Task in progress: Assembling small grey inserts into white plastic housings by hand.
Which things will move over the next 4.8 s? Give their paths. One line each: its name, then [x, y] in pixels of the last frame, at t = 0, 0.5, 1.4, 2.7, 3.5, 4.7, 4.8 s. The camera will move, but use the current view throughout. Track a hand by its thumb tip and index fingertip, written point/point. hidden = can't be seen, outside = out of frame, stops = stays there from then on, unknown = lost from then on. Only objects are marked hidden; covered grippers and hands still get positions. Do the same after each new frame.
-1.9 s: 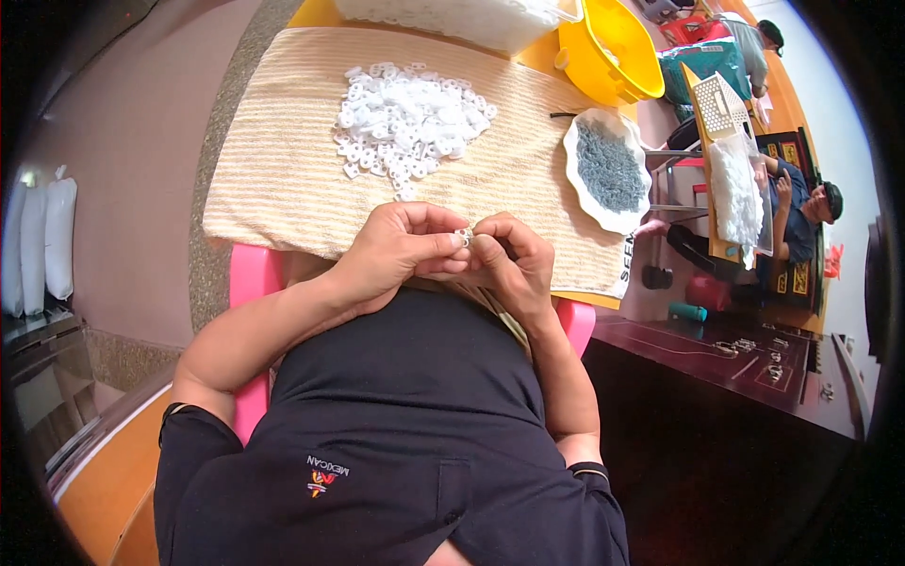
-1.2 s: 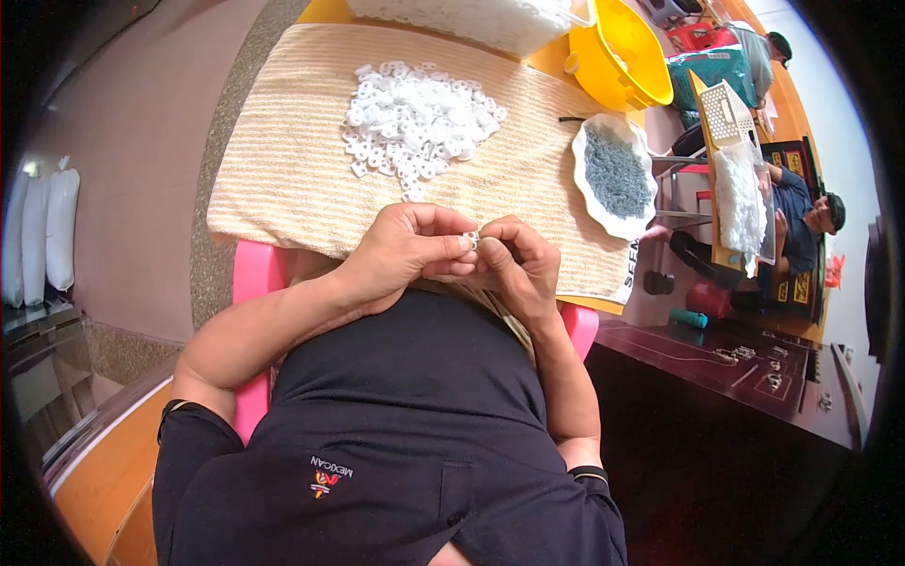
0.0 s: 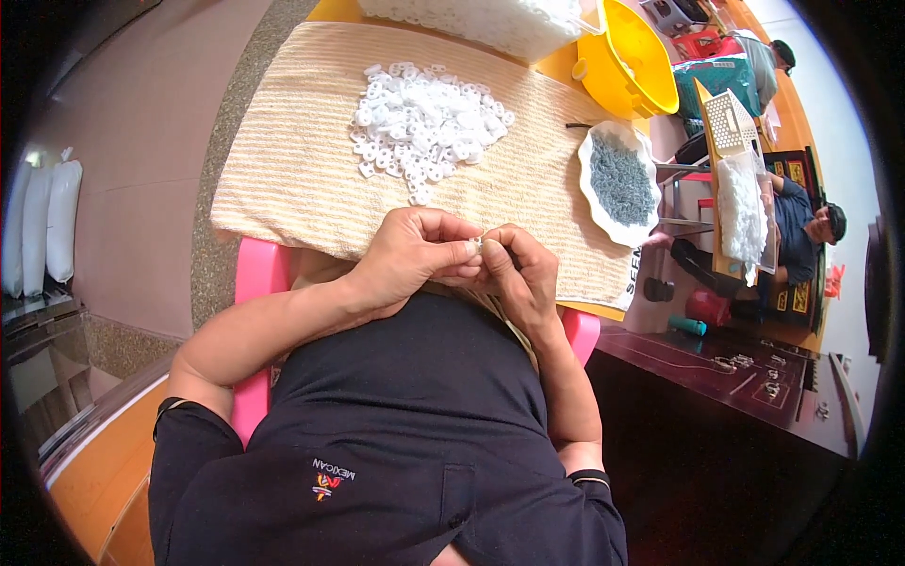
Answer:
white slotted plastic cap: hidden hidden hidden [470, 159] [506, 173] [504, 196] [502, 204]
left hand: [471, 244]/[478, 238] [473, 248]/[479, 240] [471, 242]/[479, 232] [465, 234]/[472, 223] [463, 232]/[469, 221] unknown
right hand: [485, 243]/[482, 251] [487, 243]/[478, 252] [489, 250]/[482, 239] [470, 164]/[474, 151] [510, 184]/[511, 180] [515, 199]/[520, 192] [511, 208]/[515, 199]

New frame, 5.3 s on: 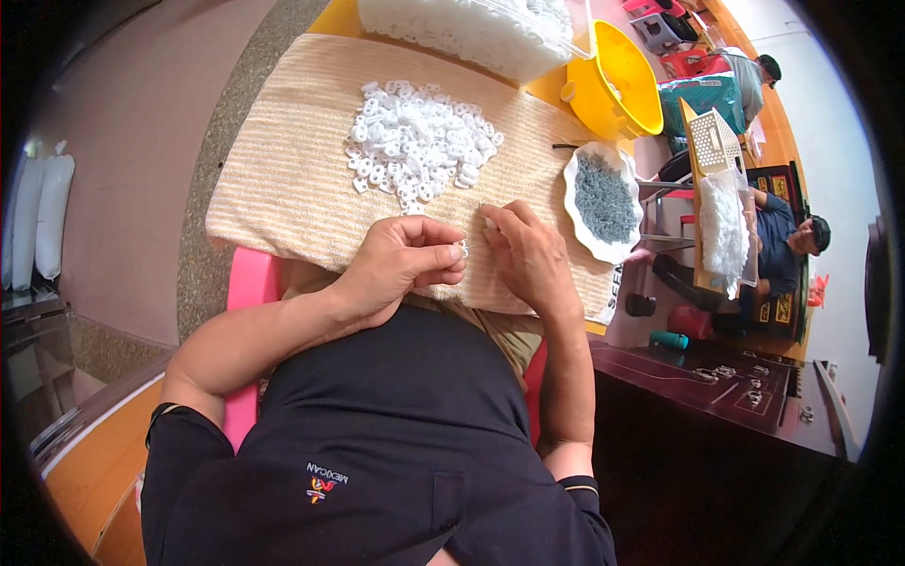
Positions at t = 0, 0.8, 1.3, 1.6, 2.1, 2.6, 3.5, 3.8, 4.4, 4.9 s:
white slotted plastic cap: [489, 222] [494, 240] [497, 242] [495, 238] [487, 247] [483, 252] [477, 255] stops
right hand: [496, 232]/[490, 216] [491, 254]/[491, 230] [497, 244]/[492, 229] [494, 246]/[491, 226] [486, 260]/[483, 237] [484, 264]/[479, 237] [479, 268]/[474, 240] stops

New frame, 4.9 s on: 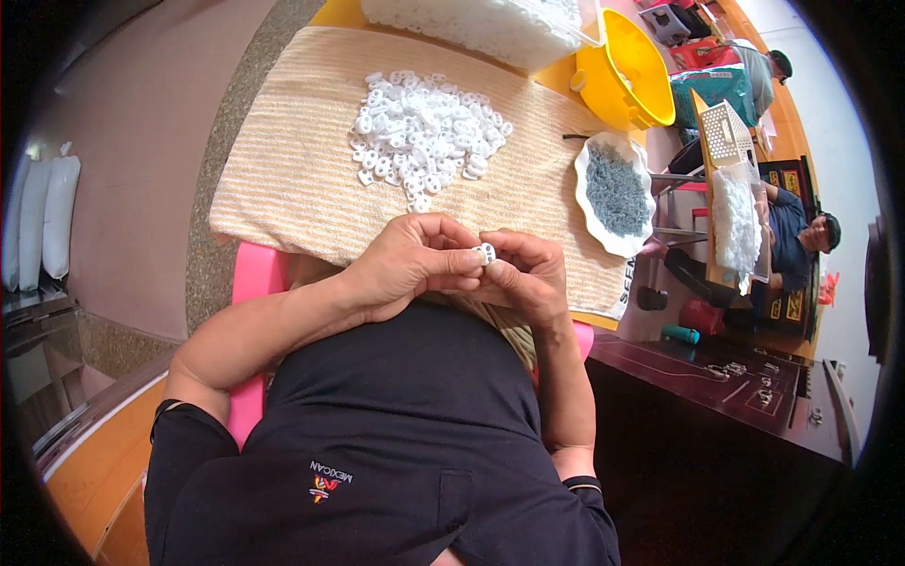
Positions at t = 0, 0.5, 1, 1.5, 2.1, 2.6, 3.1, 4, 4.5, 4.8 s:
small white plastic housing: [482, 255] [482, 258] [484, 259] [482, 255] [480, 251] [487, 243] [664, 142] hidden hidden hidden
white slotted plastic cap: [488, 253] [486, 256] [488, 258] [486, 253] [485, 249] [491, 240] [667, 141] hidden hidden hidden
right hand: [491, 266]/[482, 237] [488, 270]/[478, 248] [485, 271]/[480, 249] [482, 268]/[480, 242] [481, 263]/[481, 235] [490, 253]/[492, 227] [661, 153]/[666, 142] [481, 185]/[490, 169] [475, 183]/[490, 173] [489, 191]/[502, 184]

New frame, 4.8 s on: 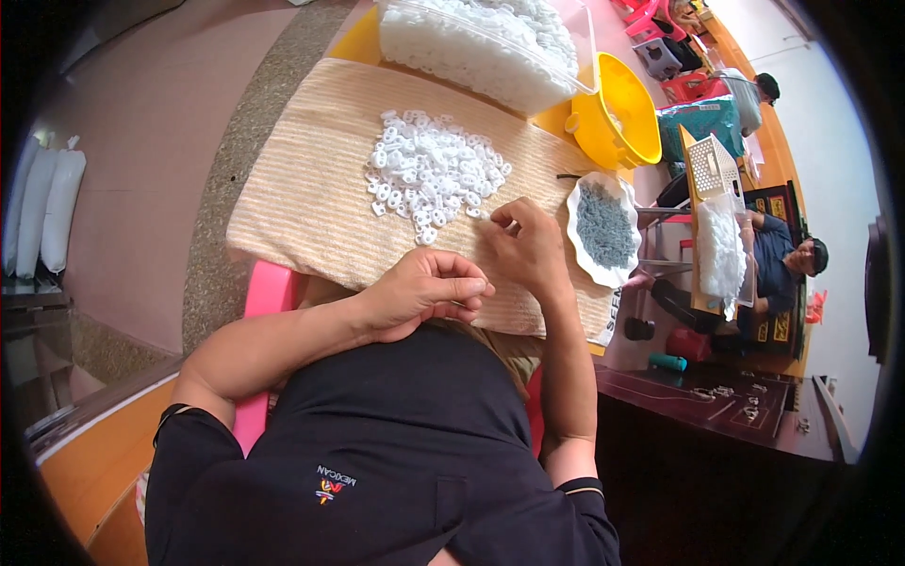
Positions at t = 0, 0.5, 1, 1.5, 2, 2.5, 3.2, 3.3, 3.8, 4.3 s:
small white plastic housing: hidden hidden hidden hidden [471, 252] [474, 273] [479, 281] stops
left hand: [477, 282]/[484, 282] [478, 282]/[483, 282] [477, 283]/[482, 283] [473, 276]/[479, 277] [463, 257]/[472, 255] [465, 264]/[467, 264] [470, 278]/[470, 273] stops
right hand: [488, 226]/[500, 219] [478, 221]/[484, 207] [472, 222]/[478, 211] [481, 223]/[487, 218] [479, 255]/[476, 249] [519, 273]/[526, 257] [588, 261]/[600, 252] [593, 258]/[599, 250] [594, 250]/[594, 247] [588, 247]/[589, 247]

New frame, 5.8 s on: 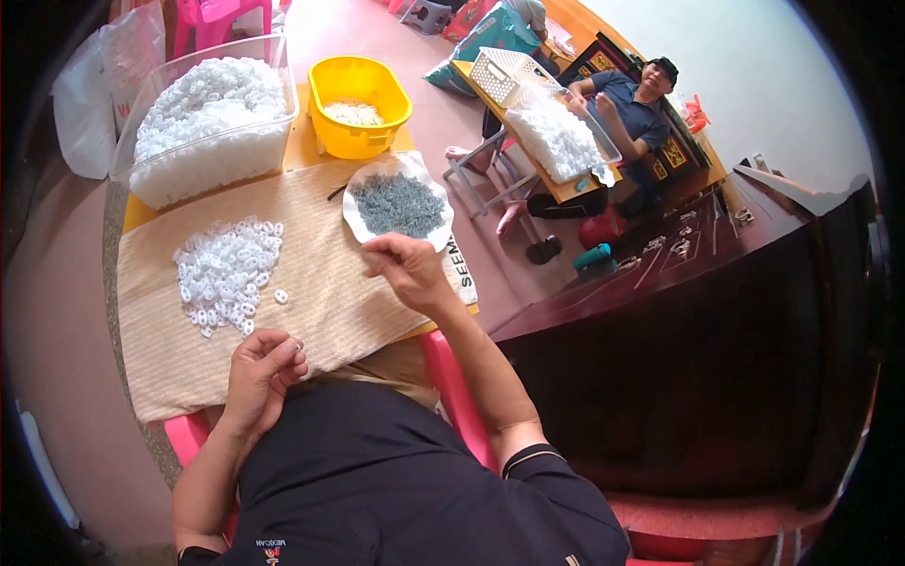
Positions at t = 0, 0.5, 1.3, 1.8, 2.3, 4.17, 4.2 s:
left hand: [290, 342]/[288, 339] [300, 337]/[303, 327] [298, 342]/[303, 329] unknown
right hand: [372, 256]/[368, 249] [322, 320]/[318, 319] [318, 332]/[315, 331] [318, 331]/[316, 333] [320, 332]/[318, 333] [295, 303]/[293, 291] [296, 303]/[293, 291]

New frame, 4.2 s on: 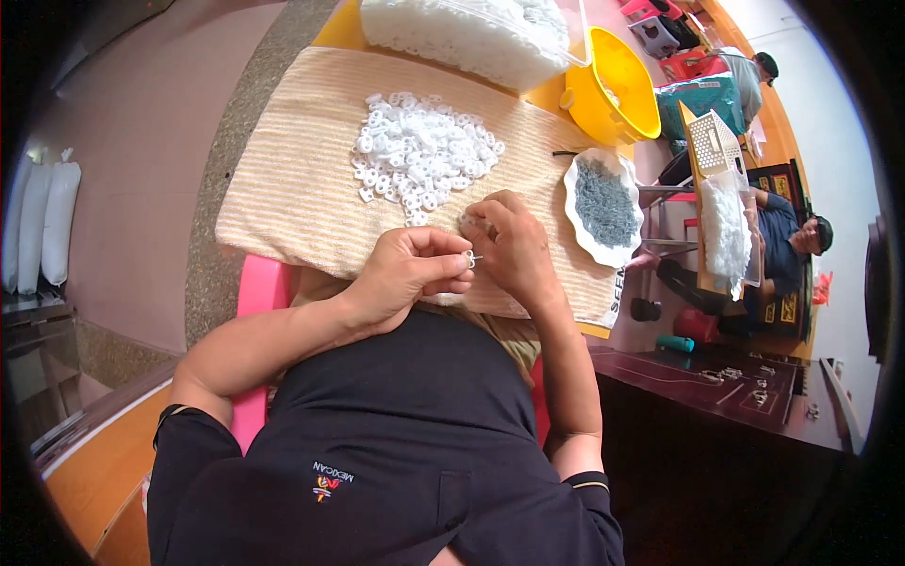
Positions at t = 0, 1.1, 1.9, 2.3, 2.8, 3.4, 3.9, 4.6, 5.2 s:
white slotted plastic cap: [465, 219] [492, 245] [503, 245] [496, 252] [490, 257] [491, 258] [488, 261] [487, 262] [482, 265]
right hand: [473, 226]/[476, 214] [491, 256]/[491, 236] [502, 249]/[497, 235] [495, 258]/[492, 236] [490, 267]/[485, 243] [494, 268]/[487, 243] [490, 271]/[484, 246] [489, 271]/[483, 246] [482, 276]/[477, 253]

